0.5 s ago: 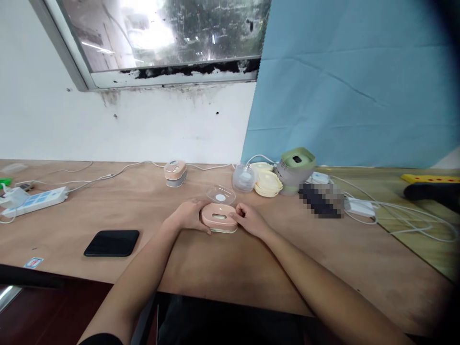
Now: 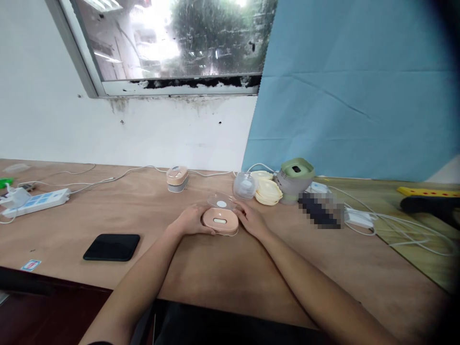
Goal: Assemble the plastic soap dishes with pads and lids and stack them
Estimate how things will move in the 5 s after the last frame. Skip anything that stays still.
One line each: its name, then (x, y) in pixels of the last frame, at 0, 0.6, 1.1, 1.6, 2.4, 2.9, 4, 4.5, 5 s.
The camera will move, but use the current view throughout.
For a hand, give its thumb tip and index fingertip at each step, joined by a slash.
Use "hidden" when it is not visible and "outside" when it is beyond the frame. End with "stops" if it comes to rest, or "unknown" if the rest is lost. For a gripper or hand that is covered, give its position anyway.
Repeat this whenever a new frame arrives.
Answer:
pink soap dish body: (216, 218) (211, 212) (212, 217) (212, 217) (212, 217) (214, 214) (208, 203) (194, 187) (197, 184)
cream soap dish insert: (217, 226) (211, 213) hidden hidden hidden hidden hidden hidden hidden
clear plastic lid: (221, 201) (231, 201) (219, 210) (214, 197) (212, 206) (214, 210) (208, 199) (194, 183) (196, 180)
right hand: (235, 212)/(232, 205) (239, 210)/(242, 207) (234, 217)/(235, 211) (230, 207)/(229, 206) unknown

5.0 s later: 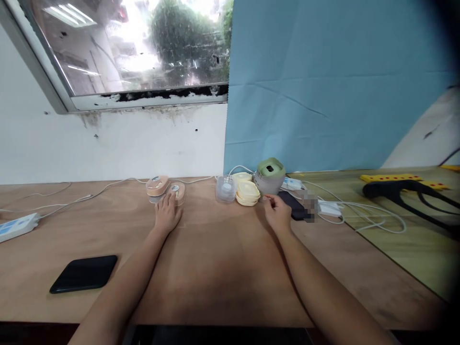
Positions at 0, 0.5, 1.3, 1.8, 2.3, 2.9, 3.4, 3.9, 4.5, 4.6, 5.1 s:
cream soap dish insert: (247, 191) (246, 192) (237, 189) (203, 226) (204, 227) (204, 229) (204, 235) (204, 235) (204, 229) (205, 229) hidden
green soap dish body: (270, 168) (270, 168) (270, 168) (270, 168) (268, 168) (272, 159) (201, 213) (204, 220) (205, 227) stops
left hand: (181, 209)/(176, 194) (197, 228)/(197, 220) (199, 227)/(194, 206) (194, 222)/(192, 219) (192, 224)/(193, 223) (196, 223)/(192, 224) (190, 218)/(182, 200) (195, 219)/(191, 209) (193, 223)/(195, 221) (192, 223)/(194, 223) (189, 221)/(190, 222)
right hand: (265, 198)/(264, 196) (254, 200)/(254, 193) (249, 208)/(248, 207) (227, 215)/(228, 208) (273, 177)/(277, 167) (269, 173)/(273, 170) (223, 211)/(214, 221) unknown

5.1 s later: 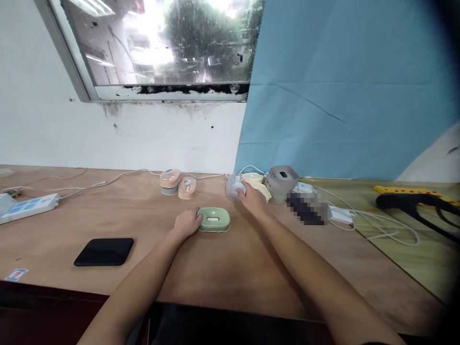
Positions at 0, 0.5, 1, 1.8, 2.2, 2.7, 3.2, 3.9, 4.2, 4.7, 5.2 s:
green soap dish body: (213, 219) (213, 219) (213, 219) (213, 219) (213, 218) (193, 187) (186, 182) stops
clear plastic lid: (236, 185) (220, 190) (214, 208) (213, 214) (214, 214) (193, 183) (187, 178) stops
left hand: (201, 214)/(200, 215) (200, 206)/(194, 197) (202, 209)/(196, 194) (202, 211)/(202, 211) (207, 234)/(204, 201) (195, 200)/(181, 181) (196, 189)/(173, 182) (205, 198)/(189, 185) (224, 226)/(220, 207) (229, 233)/(224, 219) (230, 234)/(224, 219)
right hand: (239, 189)/(241, 184) (230, 202)/(232, 199) (230, 206)/(230, 217) (224, 209)/(230, 222) (226, 209)/(231, 220) (227, 208)/(230, 217) (226, 213)/(229, 219) (231, 209)/(230, 212) (254, 197)/(253, 198) (284, 193)/(284, 190) (273, 192)/(273, 188)

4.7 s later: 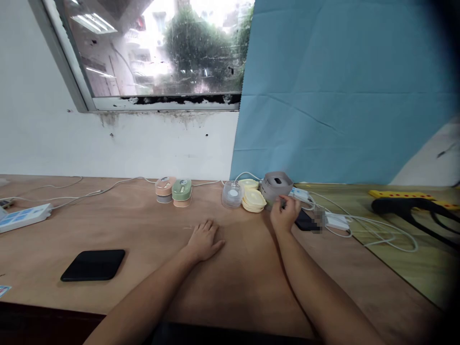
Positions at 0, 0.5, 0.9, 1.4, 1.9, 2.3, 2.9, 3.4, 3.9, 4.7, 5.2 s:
cream soap dish insert: (254, 198) (254, 198) (252, 198) (250, 193) (218, 223) (216, 235) (217, 234) (216, 235) (215, 241) stops
gray soap dish body: (277, 182) (277, 182) (277, 182) (277, 182) (277, 182) (277, 182) (277, 183) (275, 171) (217, 216) (219, 224) (216, 229)
left hand: (225, 243)/(219, 227) (225, 243)/(220, 228) (225, 243)/(219, 228) (223, 238)/(218, 219) (206, 216)/(206, 209) (207, 224)/(207, 225) (206, 225)/(206, 227) (207, 224)/(206, 222) (206, 216)/(201, 202) (205, 219)/(208, 220) (201, 221)/(204, 227)
right hand: (278, 200)/(279, 197) (268, 199)/(268, 195) (252, 205)/(251, 204) (253, 210)/(254, 208) (233, 222)/(231, 217) (262, 202)/(266, 197) (278, 191)/(284, 183) (277, 190)/(279, 186) (239, 212)/(230, 221) (235, 213)/(230, 217) (228, 218)/(228, 227)

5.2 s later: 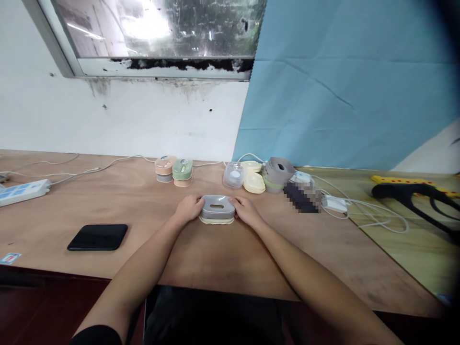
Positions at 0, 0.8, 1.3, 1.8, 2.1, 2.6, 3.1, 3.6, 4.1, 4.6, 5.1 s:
cream soap dish insert: (216, 220) (217, 222) (218, 226) (219, 221) (219, 219) (219, 209) hidden hidden hidden hidden hidden
clear plastic lid: (234, 173) (234, 173) (234, 173) (234, 173) (234, 173) (234, 173) (233, 174) (233, 175) (226, 180) (215, 190) (215, 199)
left hand: (202, 200)/(205, 205) (204, 203)/(209, 202) (204, 205)/(207, 205) (209, 201)/(209, 197) (210, 202)/(208, 196) (208, 202)/(206, 203) (208, 202)/(206, 203) (208, 203)/(206, 204) (203, 201)/(202, 199) (205, 192)/(198, 177) (206, 195)/(201, 191)
right hand: (230, 197)/(229, 205) (229, 204)/(224, 202) (229, 205)/(225, 203) (234, 201)/(228, 198) (233, 200)/(229, 197) (231, 200)/(228, 198) (237, 183)/(238, 175) (238, 184)/(239, 182) (234, 192)/(237, 186) (231, 193)/(232, 199) (224, 201)/(237, 207)

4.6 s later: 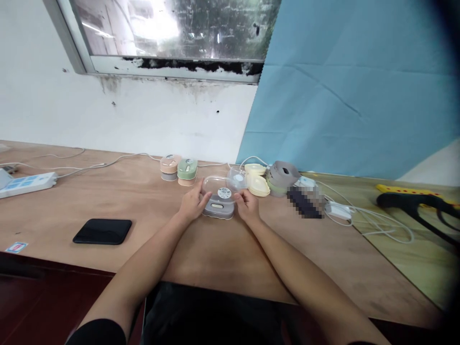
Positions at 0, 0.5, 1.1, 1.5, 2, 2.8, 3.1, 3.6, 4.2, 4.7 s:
gray soap dish body: (218, 208) (218, 208) (219, 208) (219, 208) (218, 205) (216, 201) (195, 166) (170, 156) stops
clear plastic lid: (219, 191) (219, 200) (220, 203) (220, 203) (219, 200) (217, 196) (194, 161) (170, 152) stops
left hand: (209, 193)/(203, 178) (210, 196)/(205, 191) (216, 201)/(206, 200) (217, 203)/(208, 198) (215, 200)/(206, 191) (211, 216)/(215, 189) (196, 181)/(186, 157) (177, 161)/(163, 148) (172, 152)/(157, 143) (214, 206)/(215, 205)
right hand: (235, 194)/(236, 200) (228, 202)/(240, 209) (229, 204)/(241, 209) (230, 205)/(242, 207) (228, 202)/(237, 204) (232, 194)/(231, 199) (234, 192)/(232, 198) (231, 193)/(233, 201) (231, 194)/(232, 200) (256, 185)/(254, 185)

